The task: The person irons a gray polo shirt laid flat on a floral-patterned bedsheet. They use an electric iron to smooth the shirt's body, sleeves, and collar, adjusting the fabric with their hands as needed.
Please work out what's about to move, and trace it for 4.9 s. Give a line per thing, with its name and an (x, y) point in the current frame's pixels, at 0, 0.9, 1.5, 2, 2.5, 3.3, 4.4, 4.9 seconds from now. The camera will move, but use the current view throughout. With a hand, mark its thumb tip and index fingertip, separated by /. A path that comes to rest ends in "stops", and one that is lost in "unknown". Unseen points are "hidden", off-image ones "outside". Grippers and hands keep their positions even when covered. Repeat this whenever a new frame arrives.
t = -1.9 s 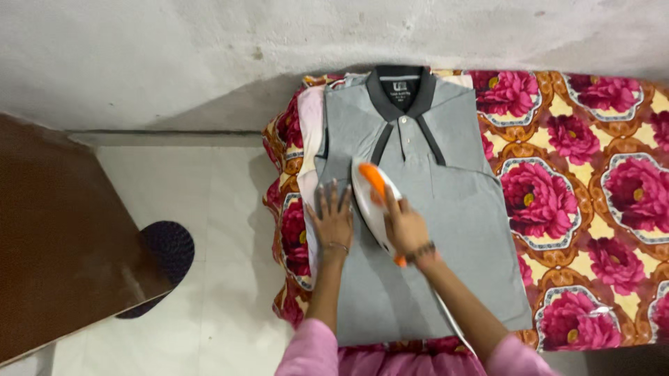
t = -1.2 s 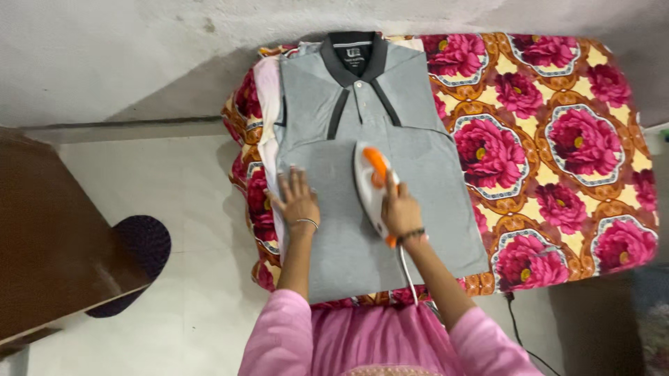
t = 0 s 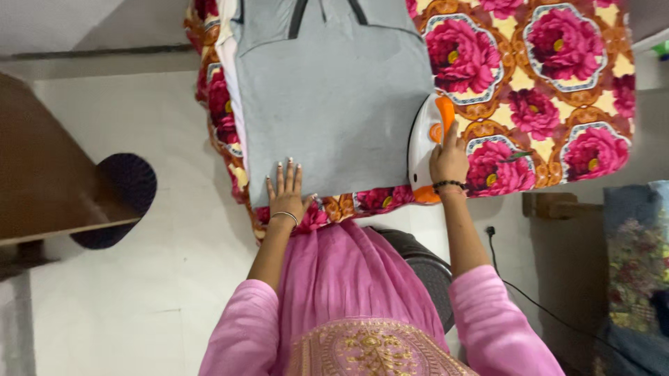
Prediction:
white and orange electric iron: (432, 147) (297, 148) (311, 144) (382, 128) (443, 114) (422, 9) outside outside
left hand: (314, 196)/(298, 166) (273, 205)/(264, 192) (270, 185)/(265, 165) (320, 159)/(316, 137) (388, 151)/(391, 127) (379, 76)/(373, 51) (354, 29)/(344, 6) (325, 26)/(310, 0)
right hand: (438, 148)/(459, 120) (302, 151)/(291, 124) (321, 151)/(311, 123) (390, 133)/(394, 103) (451, 118)/(464, 88) (431, 15)/outside outside outside

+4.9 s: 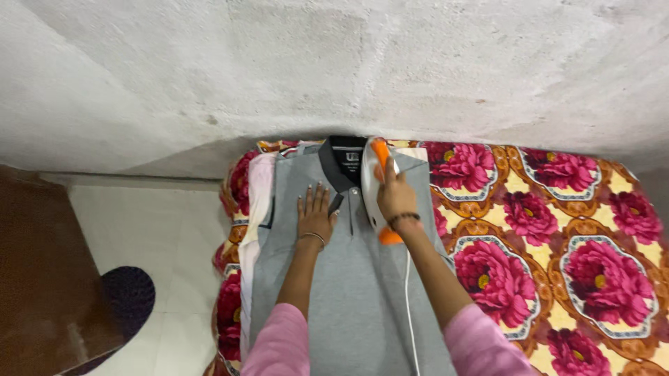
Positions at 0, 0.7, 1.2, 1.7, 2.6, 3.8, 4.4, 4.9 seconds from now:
white and orange electric iron: (380, 190) (322, 206) (315, 219) (302, 235) (354, 256) (400, 308) (430, 330) (413, 334)
left hand: (336, 213)/(326, 189) (296, 216)/(282, 196) (290, 230)/(280, 211) (283, 241)/(270, 221) (324, 271)/(313, 247) (358, 333)/(344, 302) (362, 344)/(347, 311) (356, 352)/(344, 318)
right hand: (384, 185)/(392, 157) (329, 204)/(329, 174) (319, 220)/(320, 189) (308, 233)/(305, 204) (361, 265)/(368, 236) (403, 313)/(411, 287) (436, 333)/(447, 307) (417, 337)/(425, 310)

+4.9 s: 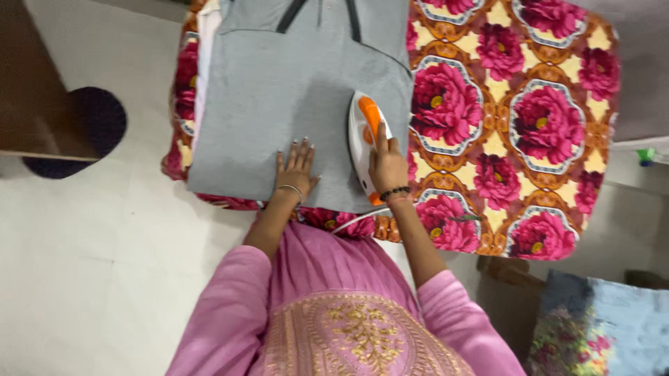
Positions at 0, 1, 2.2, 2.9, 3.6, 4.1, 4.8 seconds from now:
white and orange electric iron: (370, 147) (286, 123) (214, 115) (203, 153) (283, 170) (352, 162) (415, 145)
left hand: (319, 177)/(311, 146) (253, 155)/(238, 130) (225, 171)/(212, 151) (216, 188)/(208, 195) (251, 187)/(248, 169) (311, 195)/(316, 180) (336, 143)/(340, 124)
right hand: (373, 153)/(384, 123) (299, 129)/(302, 98) (232, 122)/(237, 89) (222, 157)/(227, 126) (305, 175)/(316, 147) (367, 171)/(381, 144) (423, 159)/(446, 138)

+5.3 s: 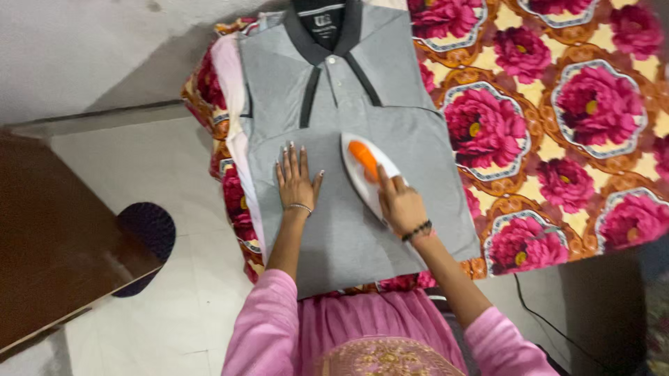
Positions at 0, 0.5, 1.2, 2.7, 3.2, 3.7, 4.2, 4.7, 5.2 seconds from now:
white and orange electric iron: (374, 181) (321, 168) (267, 65) (465, 93) (450, 90) stops
left hand: (322, 172)/(300, 147) (276, 167)/(258, 151) (277, 126)/(261, 107) (432, 152)/(452, 132) (356, 110)/(347, 134) (313, 135)/(312, 155) (317, 145)/(318, 164) stops
right hand: (380, 193)/(380, 166) (339, 177)/(332, 147) (286, 72)/(276, 39) (487, 98)/(487, 93) (385, 107)/(384, 146) (337, 133)/(346, 169) (333, 147)/(343, 183) stops

